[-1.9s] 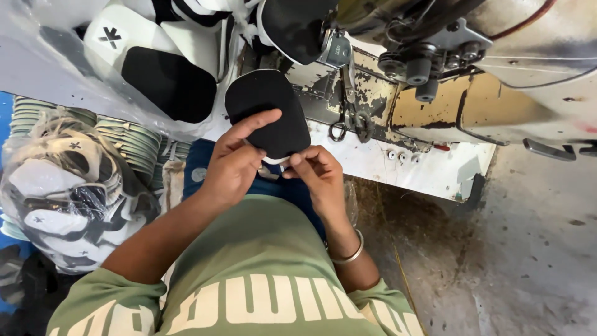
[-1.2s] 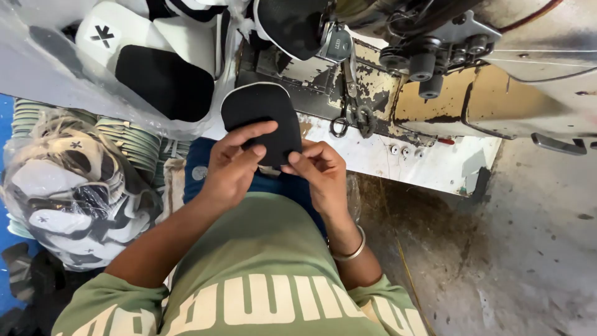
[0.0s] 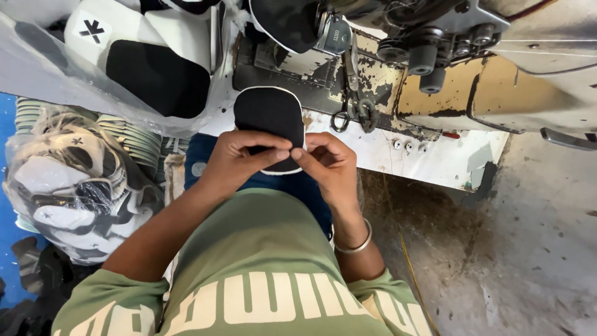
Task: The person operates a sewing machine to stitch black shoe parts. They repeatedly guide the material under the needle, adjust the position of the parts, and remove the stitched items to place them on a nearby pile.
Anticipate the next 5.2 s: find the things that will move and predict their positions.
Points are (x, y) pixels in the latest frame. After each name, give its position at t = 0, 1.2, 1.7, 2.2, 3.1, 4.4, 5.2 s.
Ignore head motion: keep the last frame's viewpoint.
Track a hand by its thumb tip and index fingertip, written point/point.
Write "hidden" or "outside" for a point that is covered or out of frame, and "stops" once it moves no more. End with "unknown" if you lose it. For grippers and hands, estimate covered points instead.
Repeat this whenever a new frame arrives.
black and white shoe tongue: (270, 129) (282, 38) (291, 23) (274, 27) (288, 24) outside outside
black and white shoe tongue: hidden hidden hidden hidden hidden (263, 109) (269, 130)
left hand: (277, 155)/(283, 140) (294, 84)/(299, 33) (300, 55)/outside (279, 62)/(268, 33) (298, 64)/(293, 37) (249, 145)/(261, 137) (248, 124)/(247, 89)
right hand: (296, 154)/(300, 139) (311, 83)/(330, 88) (317, 65)/(337, 78) (318, 63)/(340, 79) (352, 89)/(370, 96) (309, 121)/(288, 108) (293, 131)/(291, 121)

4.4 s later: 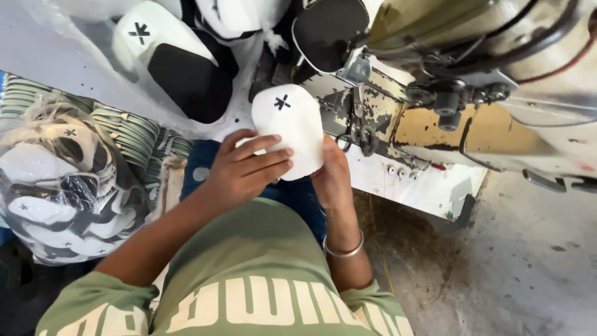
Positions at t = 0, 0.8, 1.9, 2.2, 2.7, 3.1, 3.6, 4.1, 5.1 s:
black and white shoe tongue: (288, 131) (289, 150) (278, 143) (284, 148) (308, 105) (307, 81) (309, 71) (320, 55) (303, 79)
left hand: (272, 162)/(286, 156) (273, 143)/(273, 110) (284, 160)/(289, 141) (290, 166)/(300, 150) (323, 143)/(322, 102) (311, 122)/(324, 79) (309, 111)/(323, 68) (320, 80)/(340, 35) (293, 115)/(291, 99)
right hand: (327, 145)/(308, 131) (310, 152)/(308, 143) (299, 172)/(302, 155) (310, 161)/(313, 144) (333, 106)/(345, 106) (329, 106)/(345, 107) (327, 110)/(342, 114) (334, 95)/(347, 111) (336, 99)/(349, 111)

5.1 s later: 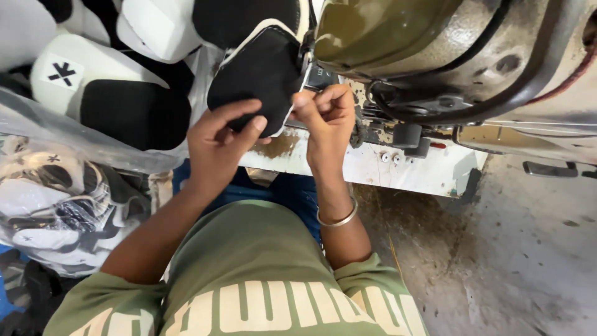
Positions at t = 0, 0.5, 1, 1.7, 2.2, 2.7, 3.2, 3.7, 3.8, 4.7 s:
black and white shoe tongue: (257, 82) (275, 59) (279, 22) (260, 12) stops
black and white shoe tongue: (159, 24) (159, 24) (159, 24) (146, 17) (267, 138) (260, 164) (248, 139) (243, 138) (244, 137) (267, 141)
left hand: (258, 121)/(253, 102) (286, 108)/(283, 85) (288, 66)/(290, 41) (155, 21)/outside (255, 189)/(264, 178) (218, 162)/(229, 138) (223, 150)/(230, 105) (235, 158)/(238, 120) (246, 162)/(251, 129) (282, 181)/(285, 141)
right hand: (305, 94)/(322, 105) (308, 106)/(328, 109) (502, 160)/(527, 174) (373, 149)/(381, 143) (297, 131)/(269, 123) (289, 148)/(278, 125) (271, 160)/(258, 159) (266, 169)/(262, 163) (267, 170)/(262, 164) (301, 131)/(296, 121)

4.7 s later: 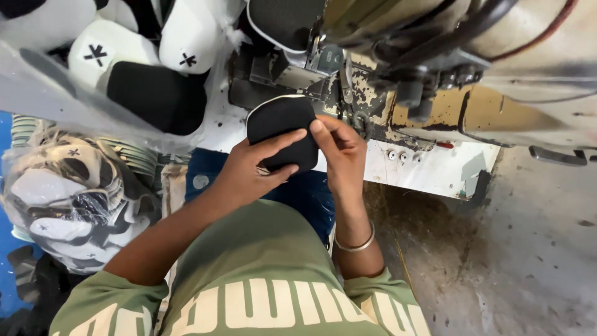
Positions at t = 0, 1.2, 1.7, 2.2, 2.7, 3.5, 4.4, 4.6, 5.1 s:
black and white shoe tongue: (283, 134) (287, 58) (294, 32) (275, 40) (287, 65) (310, 13) (296, 7) stops
black and white shoe tongue: (191, 34) (191, 34) (191, 34) (191, 34) (191, 34) (191, 34) (191, 34) (207, 15) (267, 110)
left hand: (295, 171)/(301, 133) (289, 105)/(303, 51) (296, 70)/(314, 11) (272, 69)/(258, 38) (288, 110)/(285, 92) (310, 66)/(309, 37) (248, 138)/(249, 120) (192, 50)/(166, 9) (206, 118)/(220, 114)
right hand: (315, 125)/(311, 117) (311, 103)/(328, 103) (322, 78)/(340, 94) (320, 80)/(341, 92) (327, 75)/(343, 90) (471, 128)/(498, 133) (349, 16)/outside (372, 26)/(373, 6) (324, 125)/(299, 118)

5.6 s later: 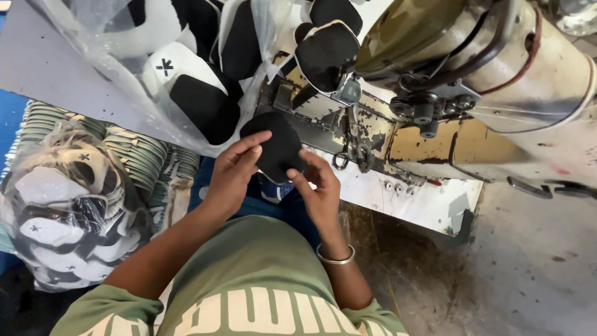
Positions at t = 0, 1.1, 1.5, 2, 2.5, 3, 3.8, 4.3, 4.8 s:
black and white shoe tongue: (273, 147) (269, 151) (268, 153) (273, 151) (275, 152) (275, 151) (272, 161) (284, 151) (261, 152)
left hand: (261, 151)/(269, 138) (259, 162)/(271, 141) (274, 163)/(280, 152) (278, 185)/(284, 145) (276, 174)/(284, 153) (265, 159)/(278, 168) (278, 174)/(284, 159) (166, 178)/(168, 167) outside
right hand: (292, 174)/(303, 153) (296, 173)/(299, 170) (296, 177)/(303, 169) (302, 176)/(305, 163) (298, 177)/(299, 168) (296, 175)/(300, 171) (302, 181)/(299, 174) (294, 170)/(303, 166) (275, 161)/(282, 157)

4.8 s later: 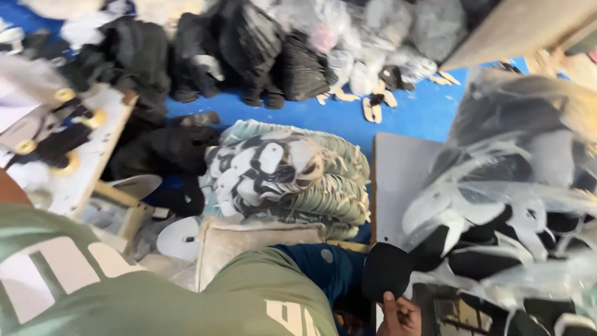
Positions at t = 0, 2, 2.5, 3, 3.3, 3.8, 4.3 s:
black and white shoe tongue: (386, 273) hidden hidden (402, 238) (382, 261) (437, 320) (440, 320)
left hand: (229, 98)/(231, 92) (235, 185)/(234, 183) (242, 189)/(243, 187) (253, 184)/(255, 181) (311, 203)/(316, 193) (430, 331)/(442, 330) outside

